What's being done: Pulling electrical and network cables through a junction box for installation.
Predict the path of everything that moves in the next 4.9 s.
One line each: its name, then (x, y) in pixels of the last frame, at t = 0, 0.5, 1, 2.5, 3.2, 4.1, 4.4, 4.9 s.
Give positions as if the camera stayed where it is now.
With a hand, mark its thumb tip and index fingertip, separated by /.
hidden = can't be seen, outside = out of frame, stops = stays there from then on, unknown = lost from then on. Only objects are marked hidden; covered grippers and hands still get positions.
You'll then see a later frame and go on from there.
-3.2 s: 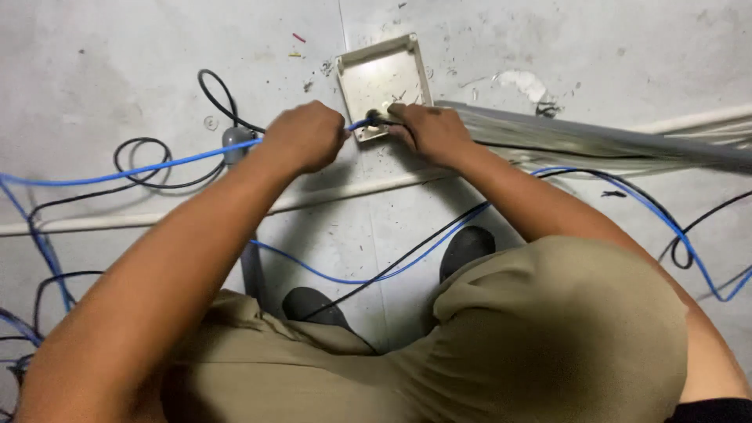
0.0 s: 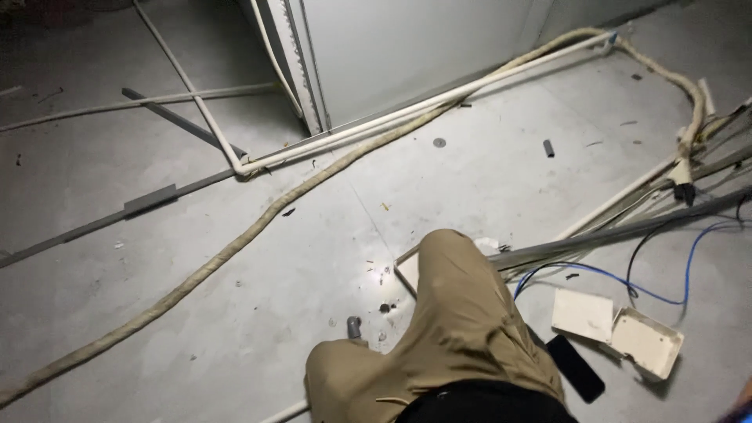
blue and black cable pair: hidden (484, 172) (396, 210) (392, 312) (393, 297) (391, 292) (387, 294) (380, 285)
clear tube bundle: (552, 253) (552, 253) (552, 253) (552, 253) (438, 236) (449, 239) (448, 254) (451, 258)

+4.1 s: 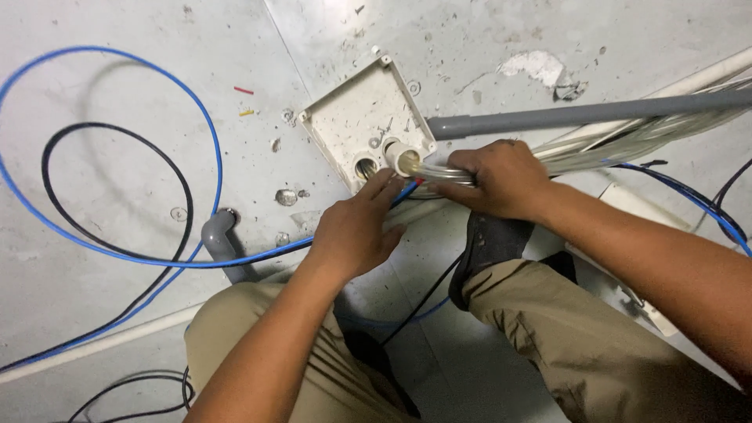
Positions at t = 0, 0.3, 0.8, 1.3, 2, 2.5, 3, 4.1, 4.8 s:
blue and black cable pair: (282, 250) (277, 244) (261, 212) (262, 226) (243, 232) (264, 213) (257, 219) stops
clear tube bundle: (452, 175) (444, 196) (445, 185) (431, 164) (429, 170) (426, 187) (412, 198) (417, 201) (401, 204)
white conduit fitting: (402, 157) (400, 159) (396, 147) (399, 153) (430, 177) (458, 197) hidden hidden hidden
left hand: (399, 230)/(400, 184) (396, 219)/(388, 189) (364, 176)/(366, 153) (380, 172)/(378, 129) (334, 153)/(342, 125) (339, 154)/(348, 134) (342, 156)/(345, 134) (344, 149)/(346, 131) (340, 149)/(345, 133)
right hand: (437, 186)/(456, 177) (445, 208)/(458, 199) (442, 201)/(455, 187) (400, 177)/(413, 143) (428, 187)/(435, 171) (445, 211)/(442, 200) (440, 215)/(450, 202) (436, 210)/(451, 207) (448, 233)/(468, 231)

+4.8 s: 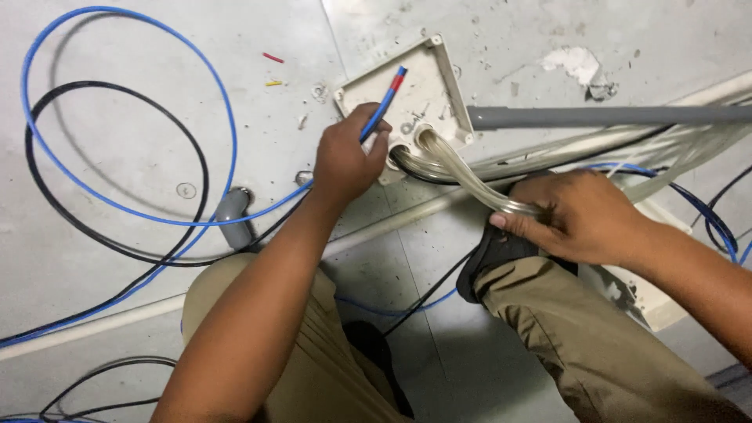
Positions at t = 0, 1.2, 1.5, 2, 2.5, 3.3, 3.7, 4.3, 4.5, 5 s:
blue and black cable pair: (288, 200) (292, 196) (296, 195) (303, 194) (276, 199) (285, 185) (293, 185) (286, 184) (283, 182) (276, 187)
clear tube bundle: (482, 193) (486, 153) stops
clear tube bundle with black cable: (435, 175) (435, 175) (433, 170) (432, 176) (447, 214) (434, 207) (430, 203) (426, 182) (423, 188) (431, 198)
left hand: (383, 132)/(388, 116) (407, 183)/(424, 143) (402, 174)/(419, 129) (407, 172)/(436, 121) (415, 206)/(433, 145) (412, 185)/(425, 125) (412, 173)/(421, 131) (414, 180)/(423, 124) (396, 168)/(406, 122) (395, 163)/(401, 126)
right hand: (499, 226)/(515, 226) (488, 129)/(499, 96) (434, 195)/(424, 171) (439, 172)/(444, 164) (468, 237)/(468, 206) (437, 221)/(456, 241) (403, 213)/(417, 217) (432, 188)/(427, 221) (433, 204)/(426, 235) (445, 223)/(439, 245)

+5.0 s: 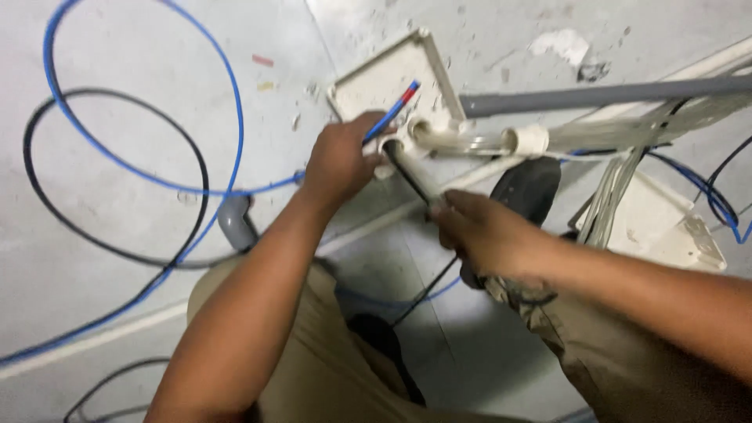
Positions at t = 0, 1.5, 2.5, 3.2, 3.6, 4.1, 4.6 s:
blue and black cable pair: (270, 187) (244, 192) (246, 224) (245, 209) (301, 179) (291, 171) (260, 194)
clear tube bundle with black cable: (425, 188) (446, 187) (445, 200) (440, 195) (442, 203) (438, 199) (436, 195)
left hand: (387, 155)/(390, 118) (354, 162)/(353, 174) (360, 184)/(356, 188) (361, 183)/(349, 188) (382, 154)/(377, 164) (382, 160)/(375, 173) (357, 179)/(352, 194)
right hand: (439, 211)/(435, 234) (477, 227)/(468, 202) (468, 242)/(472, 221) (470, 234)/(471, 216) (467, 233)/(470, 213) (462, 232)/(467, 212) (460, 231)/(466, 211)

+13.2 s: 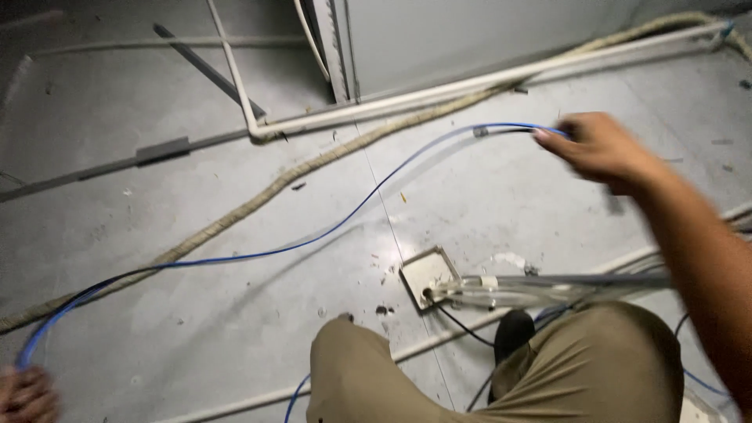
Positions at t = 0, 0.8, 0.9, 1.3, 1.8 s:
blue and black cable pair: (329, 231) (378, 257) (378, 261) (367, 256) (366, 251)
clear tube bundle with black cable: (470, 323) (470, 323) (470, 323) (439, 296) (443, 292)
left hand: (42, 356)/(49, 386) (385, 257)/(402, 255) (383, 259)/(397, 263) (374, 247)/(383, 254) (377, 248)/(384, 255)
right hand: (538, 138)/(549, 155) (416, 265)/(417, 273) (414, 268)/(419, 269) (444, 319)/(450, 299) (440, 300)/(447, 298)

